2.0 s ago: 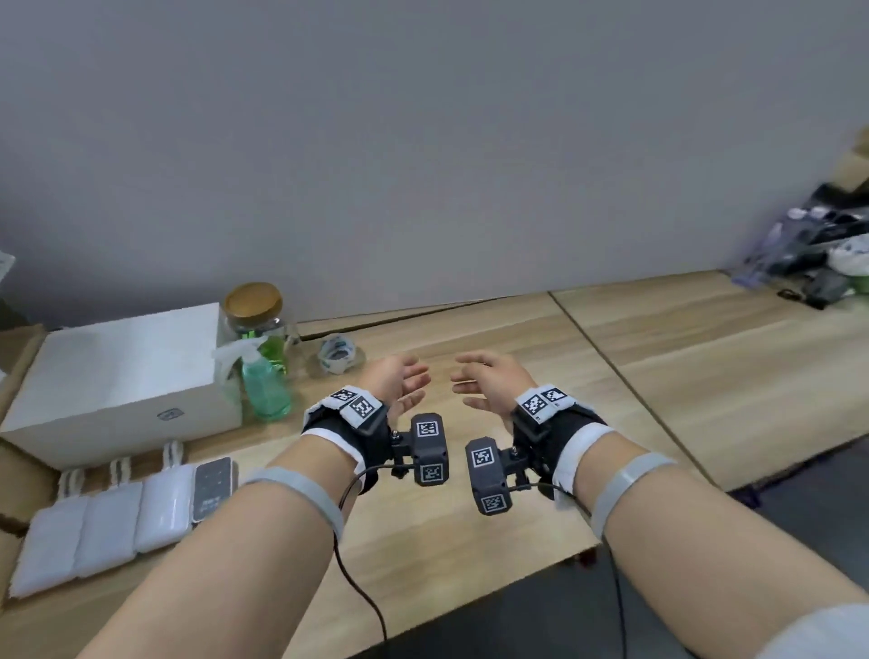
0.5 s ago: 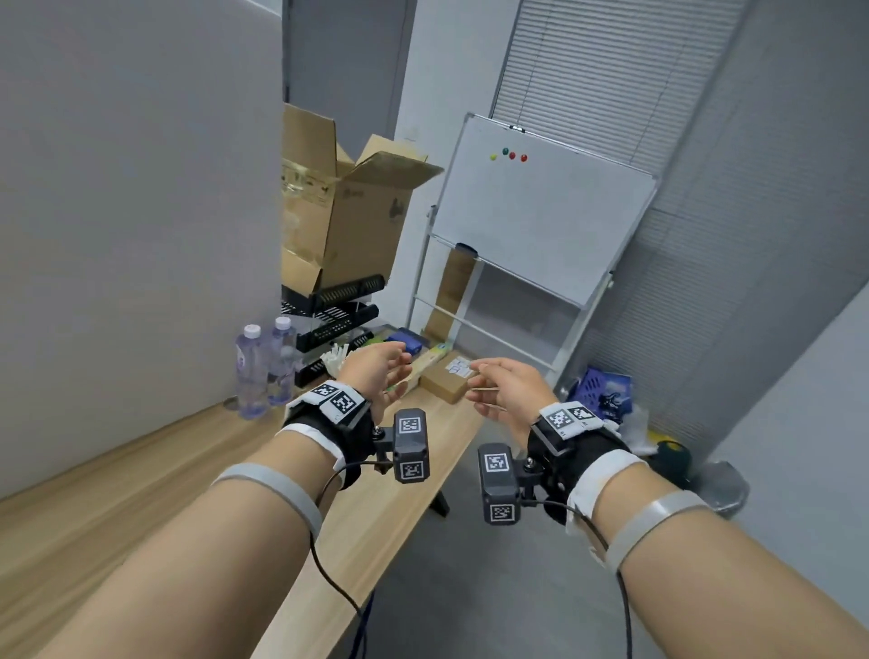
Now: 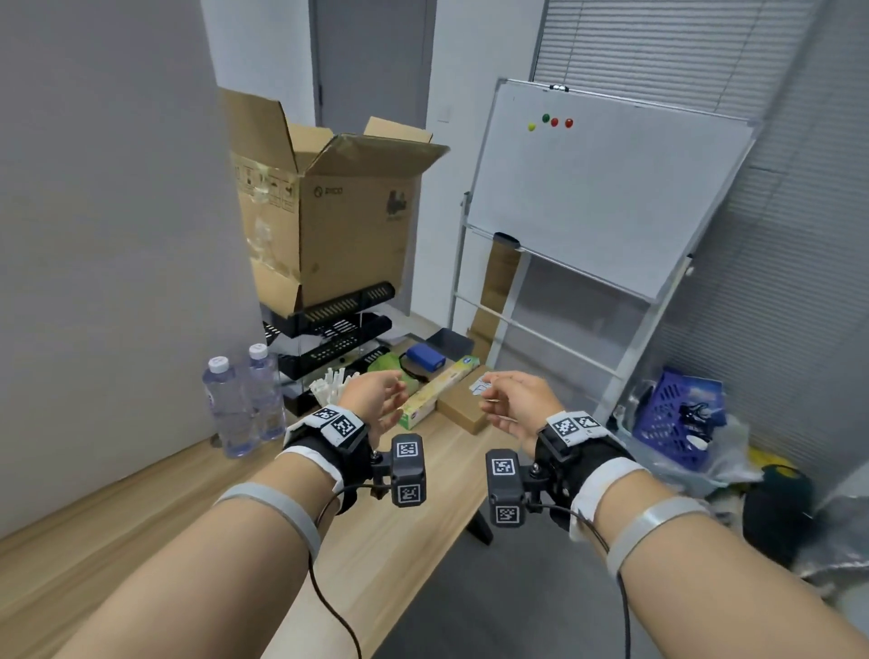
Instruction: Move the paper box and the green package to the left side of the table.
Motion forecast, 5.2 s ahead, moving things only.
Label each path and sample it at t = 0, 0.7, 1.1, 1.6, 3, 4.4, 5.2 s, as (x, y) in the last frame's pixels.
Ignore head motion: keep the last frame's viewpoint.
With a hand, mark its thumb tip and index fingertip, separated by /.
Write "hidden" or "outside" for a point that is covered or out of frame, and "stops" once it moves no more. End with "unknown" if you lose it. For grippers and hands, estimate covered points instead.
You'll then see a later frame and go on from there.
flat brown paper box with white label: (467, 402) (467, 402) (467, 402) (464, 415) (307, 544) hidden hidden
green soft package: (387, 364) (387, 364) (387, 364) (387, 364) (364, 389) hidden hidden
left hand: (399, 379)/(405, 375) (451, 389)/(452, 389) (455, 406)/(455, 410) (455, 397)/(442, 424) (302, 576)/(309, 570) unknown
right hand: (492, 383)/(481, 381) (535, 371)/(534, 369) (514, 380)/(512, 383) (484, 376)/(488, 389) (377, 406)/(379, 409) unknown

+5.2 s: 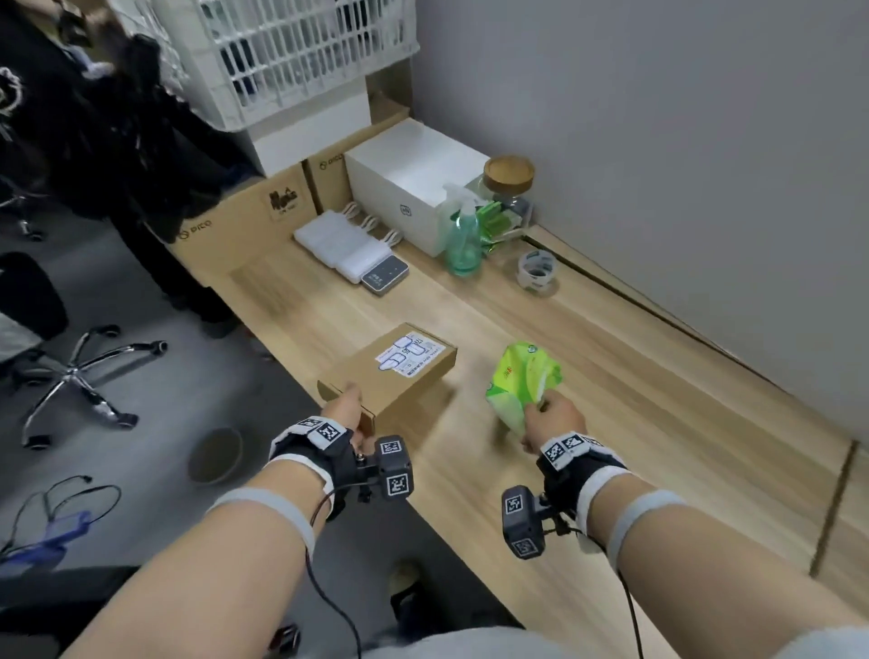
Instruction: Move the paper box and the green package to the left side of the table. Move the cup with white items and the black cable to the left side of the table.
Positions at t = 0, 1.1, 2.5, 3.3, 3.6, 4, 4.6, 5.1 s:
flat brown paper box with white label: (390, 372) (420, 295) stops
green soft package: (523, 383) (502, 303) stops
left hand: (362, 379)/(366, 407) (410, 328)/(412, 333) unknown
right hand: (530, 408)/(533, 418) (489, 322)/(509, 327) unknown

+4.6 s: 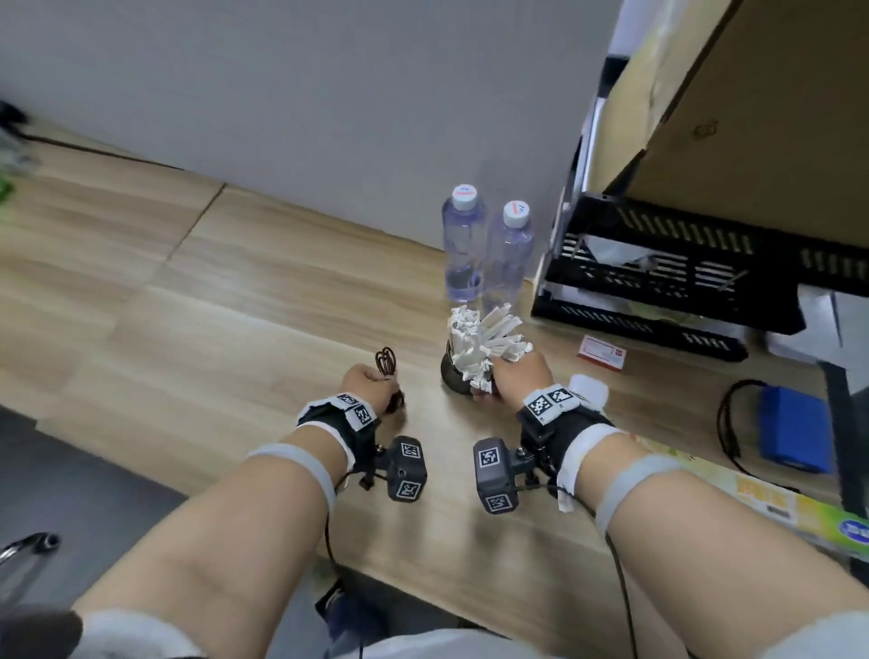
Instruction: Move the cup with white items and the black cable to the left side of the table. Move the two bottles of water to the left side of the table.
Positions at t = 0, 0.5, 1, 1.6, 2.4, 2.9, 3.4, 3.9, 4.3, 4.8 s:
black mesh cup with white sticks: (479, 352) (166, 341) outside outside outside (6, 184) (44, 146) (46, 155) stops
coiled black cable: (388, 376) (63, 395) outside outside outside outside (37, 162) (30, 166) stops
left hand: (396, 385)/(385, 387) (78, 412)/(71, 407) outside outside outside outside (24, 175)/(37, 169) outside outside outside
right hand: (487, 357)/(483, 354) (177, 371)/(172, 357) outside outside outside outside/(17, 193) (42, 155)/(54, 151) outside outside outside

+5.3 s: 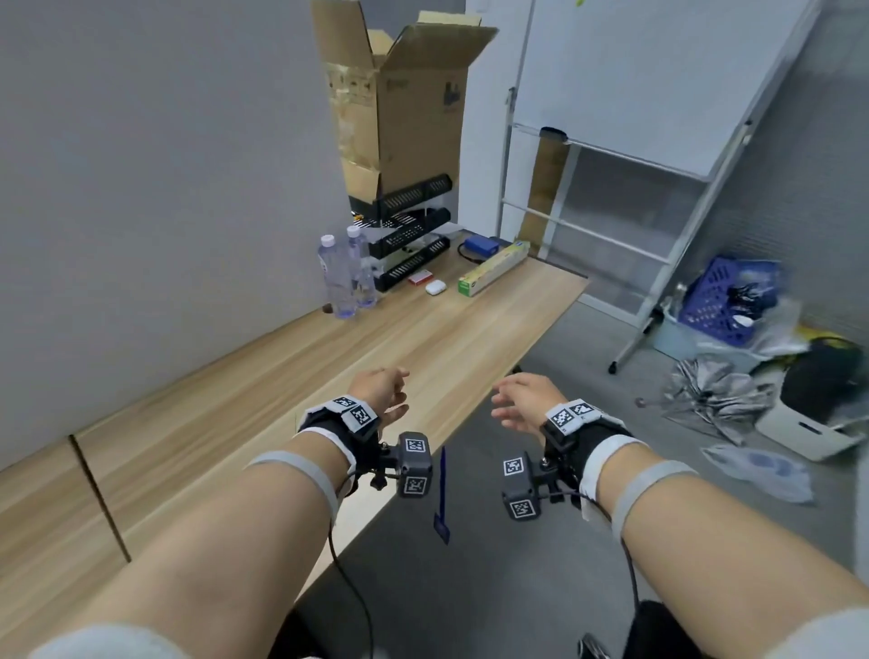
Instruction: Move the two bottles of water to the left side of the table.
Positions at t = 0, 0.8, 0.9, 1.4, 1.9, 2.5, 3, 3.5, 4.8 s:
clear water bottle with white cap: (337, 277) (337, 277) (337, 277) (336, 268) (334, 291) (196, 484) outside outside outside
clear water bottle with white cap: (361, 268) (361, 268) (361, 268) (358, 260) (348, 285) (235, 423) (73, 572) outside outside
left hand: (399, 385)/(412, 374) (384, 281)/(389, 268) (367, 278)/(371, 269) (348, 263)/(314, 264) (343, 283)/(321, 288) (189, 461)/(163, 490) outside outside outside
right hand: (504, 388)/(491, 389) (448, 266)/(443, 270) (432, 264)/(427, 266) (362, 261)/(361, 247) (352, 281)/(346, 272) (240, 424)/(217, 403) (53, 593)/(39, 552) outside outside

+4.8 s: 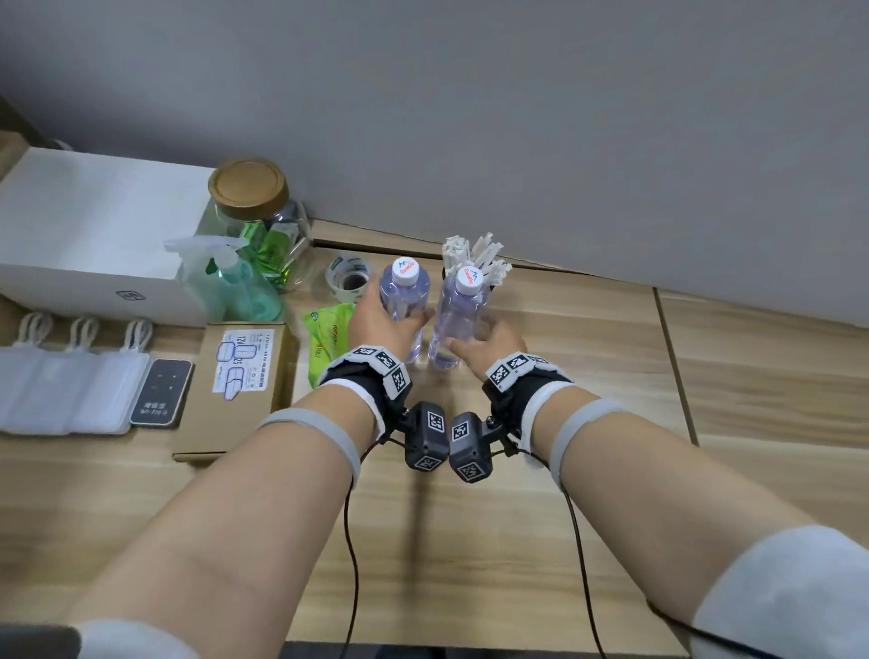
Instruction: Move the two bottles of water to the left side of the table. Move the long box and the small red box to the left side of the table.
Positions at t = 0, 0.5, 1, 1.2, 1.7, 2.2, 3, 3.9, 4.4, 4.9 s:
right hand: (443, 340)/(474, 318) (637, 456)/(625, 451) outside outside outside outside outside outside outside outside

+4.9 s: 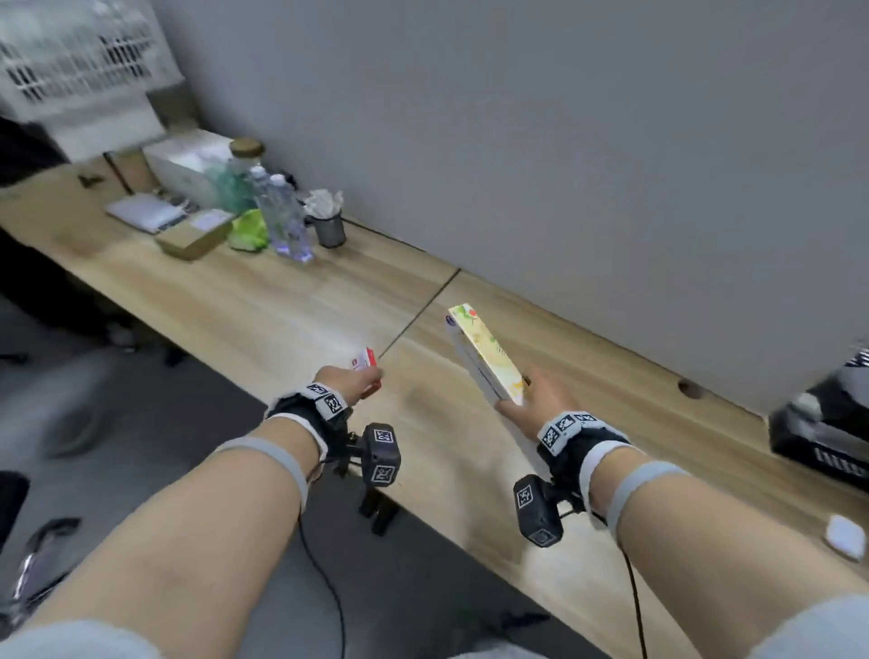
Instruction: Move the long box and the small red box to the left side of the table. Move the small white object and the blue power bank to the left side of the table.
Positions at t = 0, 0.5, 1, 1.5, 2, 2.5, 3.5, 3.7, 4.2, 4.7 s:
long yellow and green box: (494, 370) (326, 327) (262, 299) (168, 251) (122, 234) (123, 231) (139, 232) (139, 232) (139, 232) hidden
small red and white box: (365, 364) (200, 330) (163, 297) (82, 261) (57, 256) (70, 256) (232, 262) (230, 264) (230, 264) hidden
left hand: (381, 369)/(361, 391) (213, 324)/(214, 338) (159, 294)/(166, 294) (65, 255)/(76, 255) (48, 246)/(52, 248) (60, 245)/(61, 248) (131, 235)/(128, 233) (132, 244)/(126, 244) (222, 265)/(219, 267) (395, 399)/(400, 409)
right hand: (498, 406)/(517, 386) (320, 350)/(346, 334) (255, 309)/(279, 297) (161, 272)/(181, 251) (119, 240)/(135, 231) (110, 236)/(134, 222) (206, 254)/(224, 256) (204, 256)/(227, 255) (245, 301)/(258, 304) (378, 485)/(385, 488)

